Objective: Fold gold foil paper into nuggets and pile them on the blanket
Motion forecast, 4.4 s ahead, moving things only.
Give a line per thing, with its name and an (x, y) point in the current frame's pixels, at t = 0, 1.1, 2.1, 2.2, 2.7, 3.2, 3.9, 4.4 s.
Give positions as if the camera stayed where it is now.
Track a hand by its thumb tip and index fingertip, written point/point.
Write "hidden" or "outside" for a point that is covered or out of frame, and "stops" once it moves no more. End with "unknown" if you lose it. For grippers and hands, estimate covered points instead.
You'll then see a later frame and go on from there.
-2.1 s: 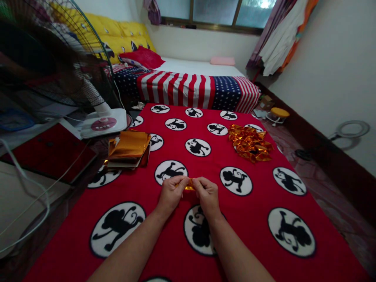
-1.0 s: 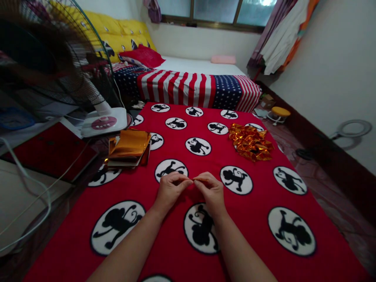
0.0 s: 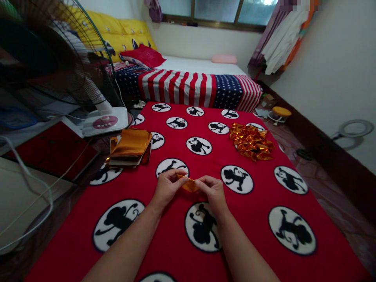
gold foil nugget: (190, 184) (190, 176) (193, 164) (195, 165) (196, 166) (198, 165) (201, 164) (193, 166)
left hand: (189, 178)/(186, 174) (188, 178)/(188, 166) (188, 167)/(191, 162) (190, 166)/(192, 162) (190, 167)/(194, 163) (190, 168)/(195, 164) (194, 168)/(196, 164) (190, 169)/(190, 159)
right hand: (195, 181)/(195, 186) (199, 177)/(196, 176) (196, 166)/(200, 160) (196, 165)/(202, 159) (198, 166)/(203, 161) (198, 167)/(204, 159) (199, 165)/(210, 158) (199, 168)/(199, 163)

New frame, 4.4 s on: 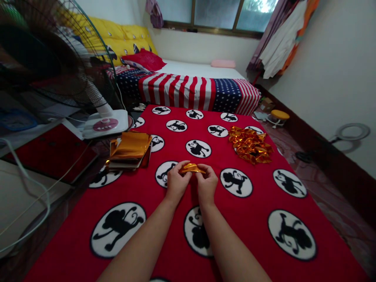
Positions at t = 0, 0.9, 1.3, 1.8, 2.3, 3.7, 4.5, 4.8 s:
gold foil nugget: (192, 168) (193, 169) (194, 171) (195, 172) (194, 177) stops
left hand: (189, 171)/(190, 162) (185, 172)/(190, 159) (185, 169)/(187, 165) (186, 170)/(185, 174) (185, 174)/(184, 179) (185, 178)/(185, 185) stops
right hand: (198, 171)/(199, 166) (201, 171)/(200, 167) (203, 172)/(200, 169) (205, 171)/(201, 171) (203, 176)/(205, 183) (203, 180)/(203, 187) stops

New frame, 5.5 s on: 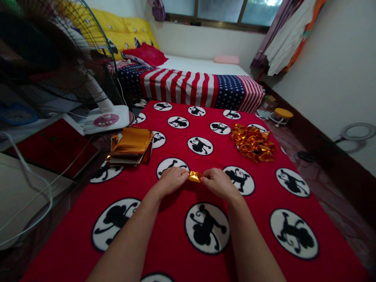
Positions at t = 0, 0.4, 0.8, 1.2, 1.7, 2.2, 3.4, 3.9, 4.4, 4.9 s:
gold foil nugget: (195, 176) (195, 177) (195, 176) (195, 176) (196, 175) (195, 176) (196, 165) (195, 167) (195, 168) (195, 170)
left hand: (187, 173)/(185, 182) (187, 174)/(185, 183) (186, 174)/(185, 183) (186, 173)/(185, 183) (186, 174)/(186, 182) (186, 174)/(185, 182) (186, 167)/(187, 172) (186, 167)/(187, 172) (187, 165)/(187, 168) (189, 166)/(191, 168)
right hand: (205, 179)/(207, 186) (204, 179)/(205, 185) (204, 178)/(204, 183) (203, 179)/(205, 184) (203, 178)/(204, 184) (202, 178)/(203, 184) (206, 168)/(205, 170) (205, 167)/(204, 173) (204, 169)/(204, 174) (202, 167)/(200, 170)

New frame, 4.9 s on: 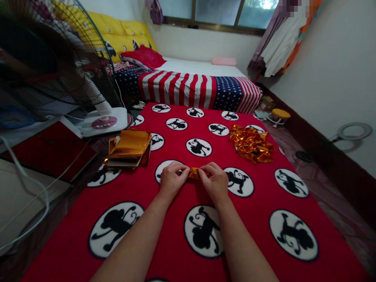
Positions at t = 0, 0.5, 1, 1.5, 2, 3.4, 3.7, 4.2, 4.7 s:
gold foil nugget: (194, 172) (193, 171) (215, 156) (255, 158) (267, 165) (266, 163) (264, 158) stops
left hand: (187, 168)/(190, 170) (186, 167)/(188, 169) (182, 161)/(185, 161) (183, 162)/(186, 164) stops
right hand: (201, 169)/(199, 172) (202, 169)/(200, 171) (226, 157)/(223, 159) (268, 162)/(267, 160) (282, 167)/(281, 165) (257, 170)/(260, 166) (253, 165)/(258, 162) (254, 161)/(255, 158) unknown

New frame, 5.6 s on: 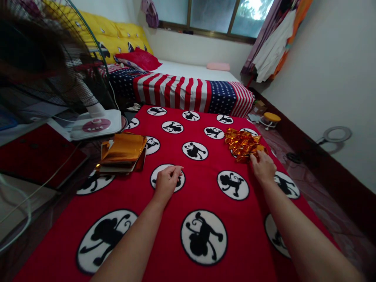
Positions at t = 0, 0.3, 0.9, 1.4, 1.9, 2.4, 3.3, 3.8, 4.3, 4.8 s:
gold foil nugget: (256, 157) (257, 159) (260, 162) (263, 165) stops
left hand: (180, 167)/(183, 169) (180, 167)/(183, 169) (181, 167)/(184, 170) (179, 167)/(182, 167) (172, 167)/(176, 162) (129, 161)/(127, 155) (121, 168)/(125, 160) (124, 165)/(120, 165) (118, 160)/(110, 163) (119, 160)/(117, 161)
right hand: (252, 154)/(256, 150) (253, 151)/(258, 146) (255, 148)/(253, 147) (197, 171)/(192, 166) (189, 179)/(184, 178) stops

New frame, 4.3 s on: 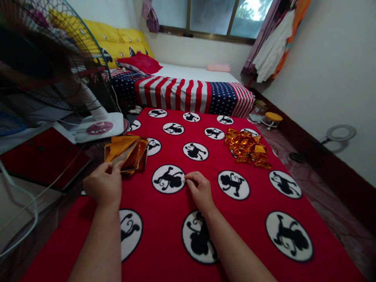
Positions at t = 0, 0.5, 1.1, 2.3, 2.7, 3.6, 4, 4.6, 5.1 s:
gold foil sheet with white back: (123, 149) (125, 147) (177, 151) (184, 169) (184, 169) (186, 174) (189, 185) (187, 193) (188, 193)
left hand: (120, 161)/(113, 164) (122, 161)/(119, 162) (169, 162)/(162, 162) unknown
right hand: (190, 180)/(184, 179) (190, 180)/(184, 179) (193, 176)/(187, 173) (193, 174)/(191, 173) (192, 174)/(190, 174) (196, 176)/(193, 171) (200, 195)/(192, 180) (199, 196)/(195, 197) (199, 187)/(198, 195)

